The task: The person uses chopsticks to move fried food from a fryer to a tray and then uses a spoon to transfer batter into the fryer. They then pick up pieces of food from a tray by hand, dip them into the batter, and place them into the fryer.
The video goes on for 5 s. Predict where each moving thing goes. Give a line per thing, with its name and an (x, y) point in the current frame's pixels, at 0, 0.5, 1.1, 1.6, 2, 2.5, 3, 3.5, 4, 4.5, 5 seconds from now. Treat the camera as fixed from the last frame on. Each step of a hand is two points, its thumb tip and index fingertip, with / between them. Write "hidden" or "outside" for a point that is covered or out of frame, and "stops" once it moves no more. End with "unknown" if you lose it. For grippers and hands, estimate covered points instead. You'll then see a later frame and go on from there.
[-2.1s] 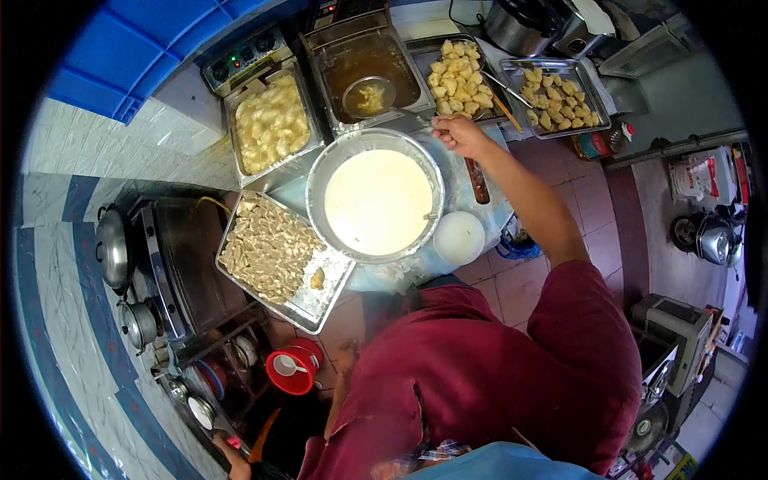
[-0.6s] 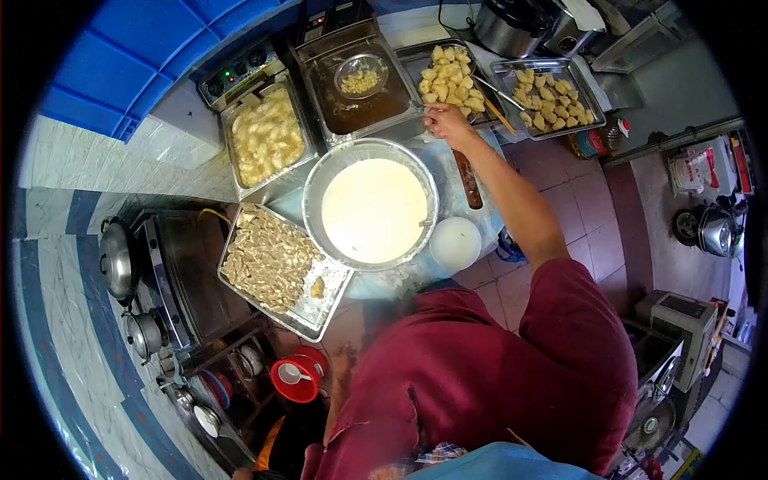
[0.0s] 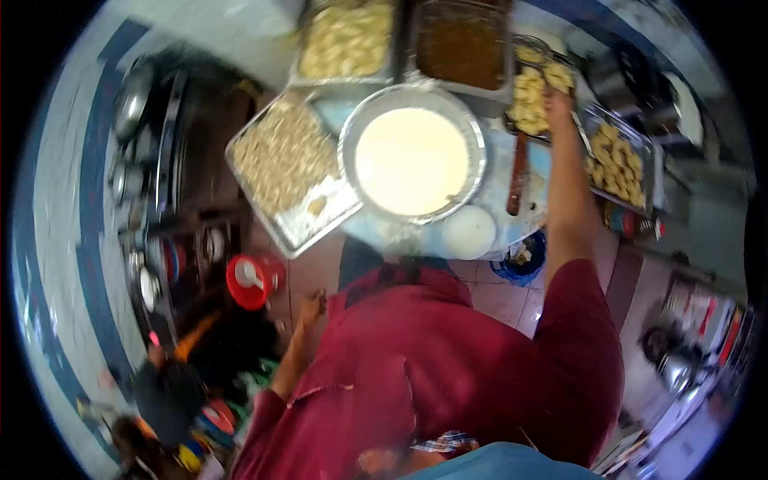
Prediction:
pale floured food piece: hidden hidden hidden hidden hidden hidden hidden (331, 167) (325, 177) (398, 190) (399, 190)
left hand: (322, 290)/(325, 292) (306, 263)/(304, 260) (321, 212)/(313, 197) (306, 221)/(302, 212) (289, 215)/(301, 210) (300, 209)/(307, 209) (308, 202)/(301, 191) (335, 173)/(328, 161) (319, 176)/(318, 172) (396, 195)/(397, 181) (398, 199)/(398, 184)
right hand: (545, 86)/(542, 88) (562, 110)/(558, 115) (467, 211)/(472, 203) (451, 203)/(457, 197) (430, 197)/(434, 199) (446, 199)/(451, 204) (446, 213)/(450, 219) (449, 213)/(452, 220) (422, 220)/(422, 223) (442, 218)/(445, 226) (438, 220)/(440, 227)

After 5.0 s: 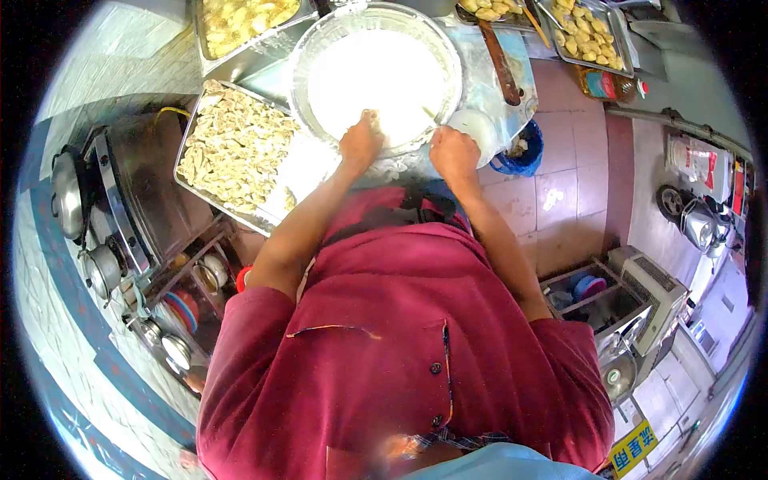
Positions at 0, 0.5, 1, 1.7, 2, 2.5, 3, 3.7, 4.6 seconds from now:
metal spoon: (427, 114) (428, 116) (426, 116) (407, 128) (401, 120) (410, 114) (417, 108) (398, 127) (426, 120)
pale floured food piece: (376, 122) (376, 125) (376, 130) (384, 117) (384, 112) outside hidden hidden hidden
pale floured food piece: hidden hidden hidden hidden hidden hidden hidden (298, 128) (371, 128)
left hand: (379, 133)/(372, 117) (378, 124)/(374, 118) (368, 121)/(375, 122) (377, 111)/(383, 110) (376, 106)/(384, 103) outside (265, 44)/(258, 37) (304, 132)/(292, 126) (369, 137)/(366, 121)
right hand: (435, 137)/(440, 143) (439, 131)/(443, 139) (437, 131)/(442, 139) (420, 125)/(418, 130) (415, 123)/(411, 128) (432, 129)/(424, 135) (438, 127)/(430, 131) (417, 140)/(412, 147) (443, 139)/(446, 143)

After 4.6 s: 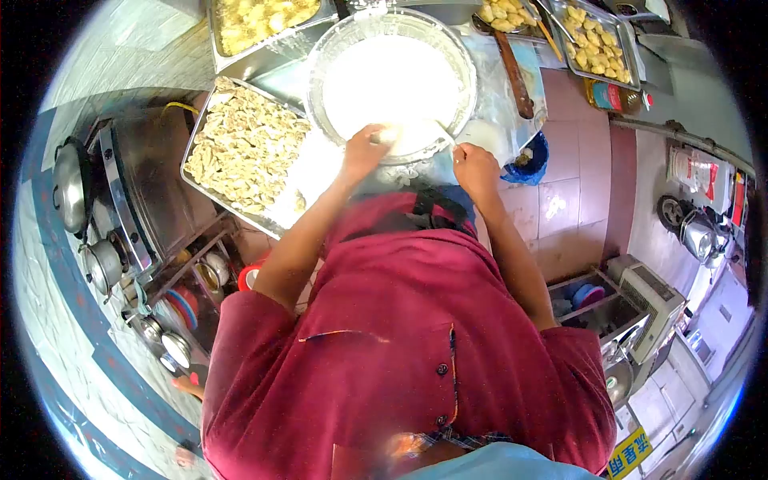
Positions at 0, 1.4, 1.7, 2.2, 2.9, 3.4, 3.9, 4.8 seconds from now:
metal spoon: (442, 130) (422, 145) (439, 124) (450, 113) (429, 131) (437, 126) (418, 130) (420, 138)
pale floured food piece: (386, 134) (394, 138) (395, 134) (400, 129) (396, 12) outside hidden hidden
pale floured food piece: hidden hidden hidden hidden hidden hidden (271, 149) (301, 156)
left hand: (384, 144)/(382, 127) (388, 126)/(391, 128) (387, 126)/(389, 129) (389, 123)/(395, 126) (379, 11)/(386, 7) outside (277, 150)/(267, 146) (303, 159)/(294, 163)
right hand: (458, 149)/(460, 153) (442, 149)/(442, 153) (452, 145)/(456, 150) (462, 135)/(460, 139) (440, 145)/(436, 149) (459, 146)/(451, 150) (437, 144)/(432, 151) (435, 151)/(431, 157)

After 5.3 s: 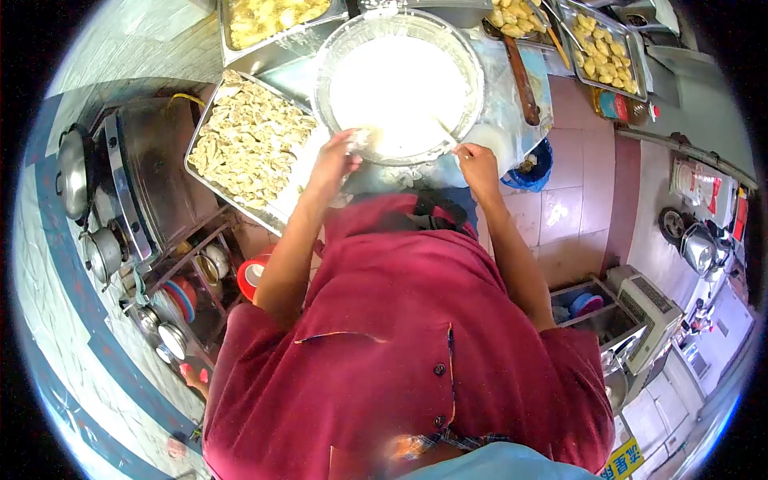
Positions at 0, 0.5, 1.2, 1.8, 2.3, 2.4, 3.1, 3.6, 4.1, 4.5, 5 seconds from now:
metal spoon: (445, 132) (439, 137) (453, 116) (443, 130) (441, 132) (443, 136) (424, 129) (424, 138) (428, 136) (445, 130) (444, 136)
pale floured food piece: (359, 140) (404, 129) (400, 133) (400, 85) outside outside hidden hidden hidden hidden hidden
pale floured food piece: hidden hidden hidden hidden hidden hidden (292, 136) (306, 146) (312, 150) (381, 134) (407, 131)
left hand: (350, 143)/(357, 134) (404, 142)/(399, 122) (395, 125)/(397, 132) (395, 77)/(401, 81) outside outside (293, 141)/(281, 132) (307, 148)/(299, 145) (302, 148)/(307, 143) (375, 131)/(381, 125) (405, 140)/(407, 125)
right hand: (459, 147)/(457, 151) (449, 151)/(452, 158) (460, 142)/(460, 149) (455, 136)/(453, 143) (456, 142)/(450, 148) (457, 144)/(453, 150) (441, 146)/(436, 153) (439, 158)/(434, 162) (443, 153)/(438, 158) (459, 148)/(456, 153) (461, 151)/(458, 152)

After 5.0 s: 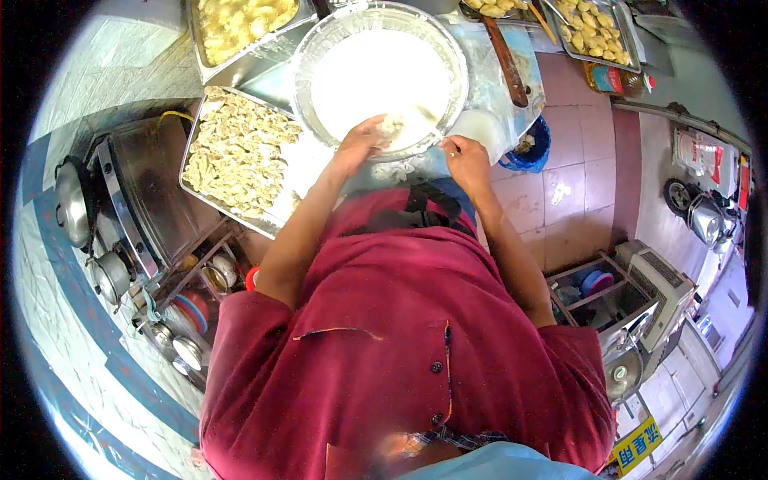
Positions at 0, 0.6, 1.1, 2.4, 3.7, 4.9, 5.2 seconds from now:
left hand: (390, 136)/(391, 120) (374, 118)/(384, 115) (371, 133)/(380, 127) (377, 122)/(385, 121) (380, 131)/(378, 118) (375, 118)/(381, 121) (377, 118)/(383, 122)
right hand: (448, 141)/(446, 142) (441, 148)/(441, 152) (434, 143)/(434, 145) (435, 144)/(438, 149) (451, 134)/(457, 141) (442, 137)/(446, 143) (433, 138)/(437, 141)

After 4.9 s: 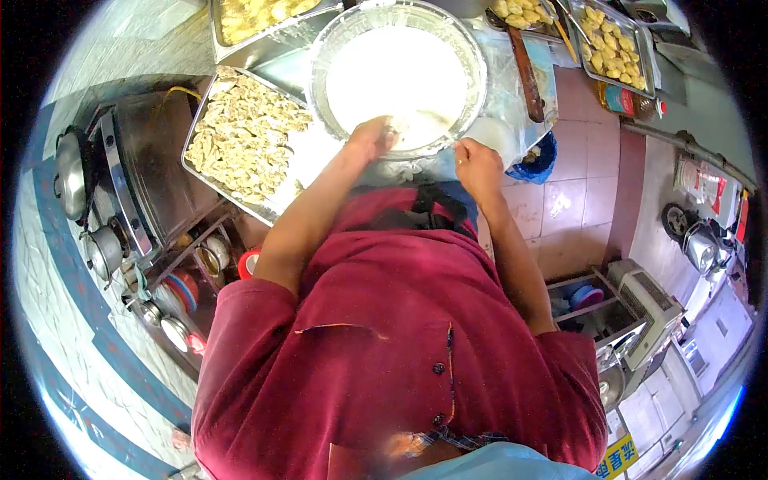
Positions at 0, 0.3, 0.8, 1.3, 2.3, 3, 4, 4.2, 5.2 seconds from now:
metal spoon: (442, 131) (431, 126) (433, 130) (452, 115) (444, 113) (430, 116) (452, 113) (443, 110) (451, 123)
pale floured food piece: (395, 127) (402, 125) (403, 123) (400, 117) (394, 112) (397, 109) hidden hidden hidden
left hand: (389, 115)/(394, 119) (391, 115)/(397, 120) (394, 114)/(403, 115) (389, 114)/(398, 115) (385, 106)/(392, 104) (387, 107)/(397, 110) outside outside (280, 137)/(281, 133)
right hand: (457, 144)/(460, 149) (447, 143)/(450, 147) (453, 141)/(453, 147) (466, 134)/(468, 140) (463, 137)/(462, 140) (449, 136)/(447, 138) (473, 142)/(466, 144) (462, 133)/(457, 136) (465, 144)/(465, 149)

